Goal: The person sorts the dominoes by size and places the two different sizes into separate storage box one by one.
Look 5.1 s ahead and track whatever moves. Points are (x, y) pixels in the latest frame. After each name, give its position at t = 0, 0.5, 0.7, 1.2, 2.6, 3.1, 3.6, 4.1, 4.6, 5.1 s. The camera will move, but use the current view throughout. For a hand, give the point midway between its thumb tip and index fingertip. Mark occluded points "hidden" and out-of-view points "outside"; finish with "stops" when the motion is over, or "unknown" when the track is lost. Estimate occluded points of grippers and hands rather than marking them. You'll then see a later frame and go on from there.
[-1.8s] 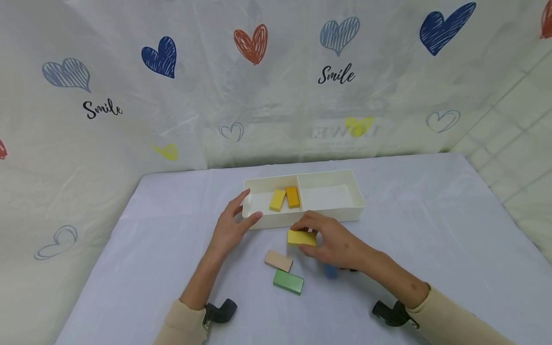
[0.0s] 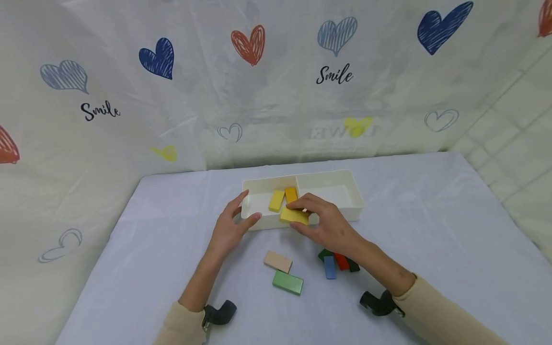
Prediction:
large yellow domino: (294, 217) (291, 210) (290, 206) (287, 200) (282, 198) (280, 200) (279, 203) hidden hidden hidden
right hand: (295, 218) (293, 212) (291, 209) (288, 204) (283, 198) (282, 200) (281, 202) (283, 201) (285, 201) (284, 207)

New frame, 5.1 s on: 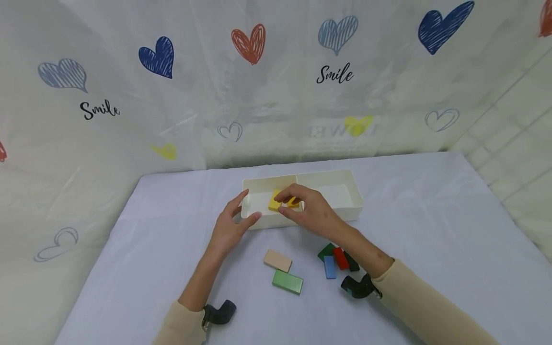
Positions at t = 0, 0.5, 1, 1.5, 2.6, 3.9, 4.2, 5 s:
right hand: (284, 207) (283, 212) (284, 216) (283, 224) (278, 244) (277, 253) (278, 257) (275, 260)

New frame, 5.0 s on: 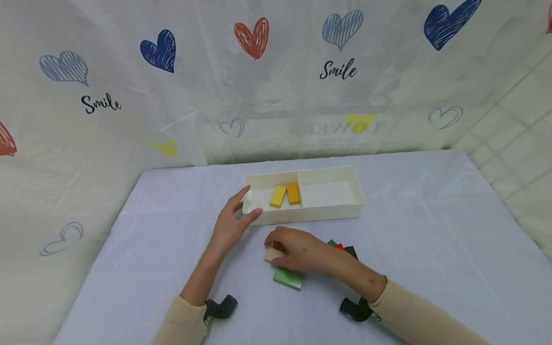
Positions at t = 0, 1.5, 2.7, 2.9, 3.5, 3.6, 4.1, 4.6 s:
large beige wooden domino: (278, 256) (282, 241) (278, 219) (278, 215) (277, 204) (277, 202) (275, 196) (276, 190)
right hand: (276, 256) (283, 245) (279, 223) (279, 219) (278, 206) (278, 205) (277, 198) (277, 192)

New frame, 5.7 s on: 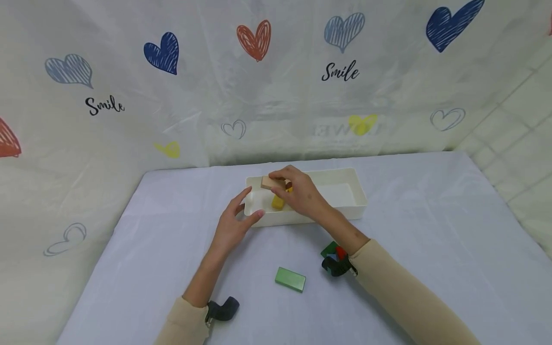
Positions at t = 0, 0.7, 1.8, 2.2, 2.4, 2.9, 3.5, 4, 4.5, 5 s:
large beige wooden domino: (273, 183) (267, 180) (265, 179) (265, 181) (266, 182) (262, 198) stops
right hand: (277, 185) (270, 182) (268, 181) (269, 182) (269, 182) (274, 181) (277, 185) (277, 190) (276, 198) (279, 203)

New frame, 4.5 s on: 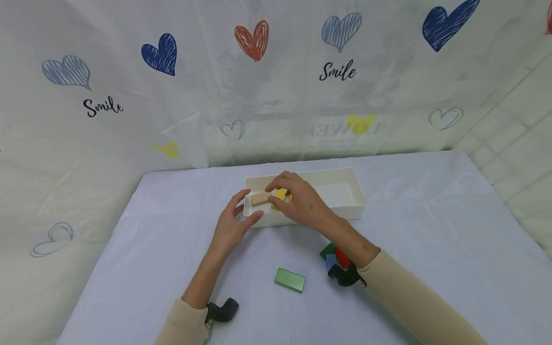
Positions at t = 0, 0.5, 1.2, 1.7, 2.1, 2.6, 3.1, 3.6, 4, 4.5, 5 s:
right hand: (275, 198) (278, 203) (278, 213) (278, 217) (277, 223) (276, 236) (278, 250) (283, 259) (286, 269) (290, 283) (293, 277)

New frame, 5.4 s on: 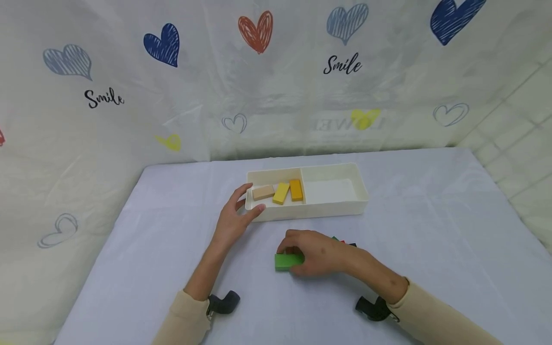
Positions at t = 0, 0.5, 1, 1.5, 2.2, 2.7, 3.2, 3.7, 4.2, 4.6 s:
large light green domino: (289, 262) (288, 252) (288, 239) (286, 229) (284, 215) (282, 208) (280, 203) (281, 197) (278, 191) (274, 190)
right hand: (293, 265) (291, 257) (289, 243) (288, 233) (287, 219) (287, 212) (284, 206) (285, 198) (283, 192) (281, 191)

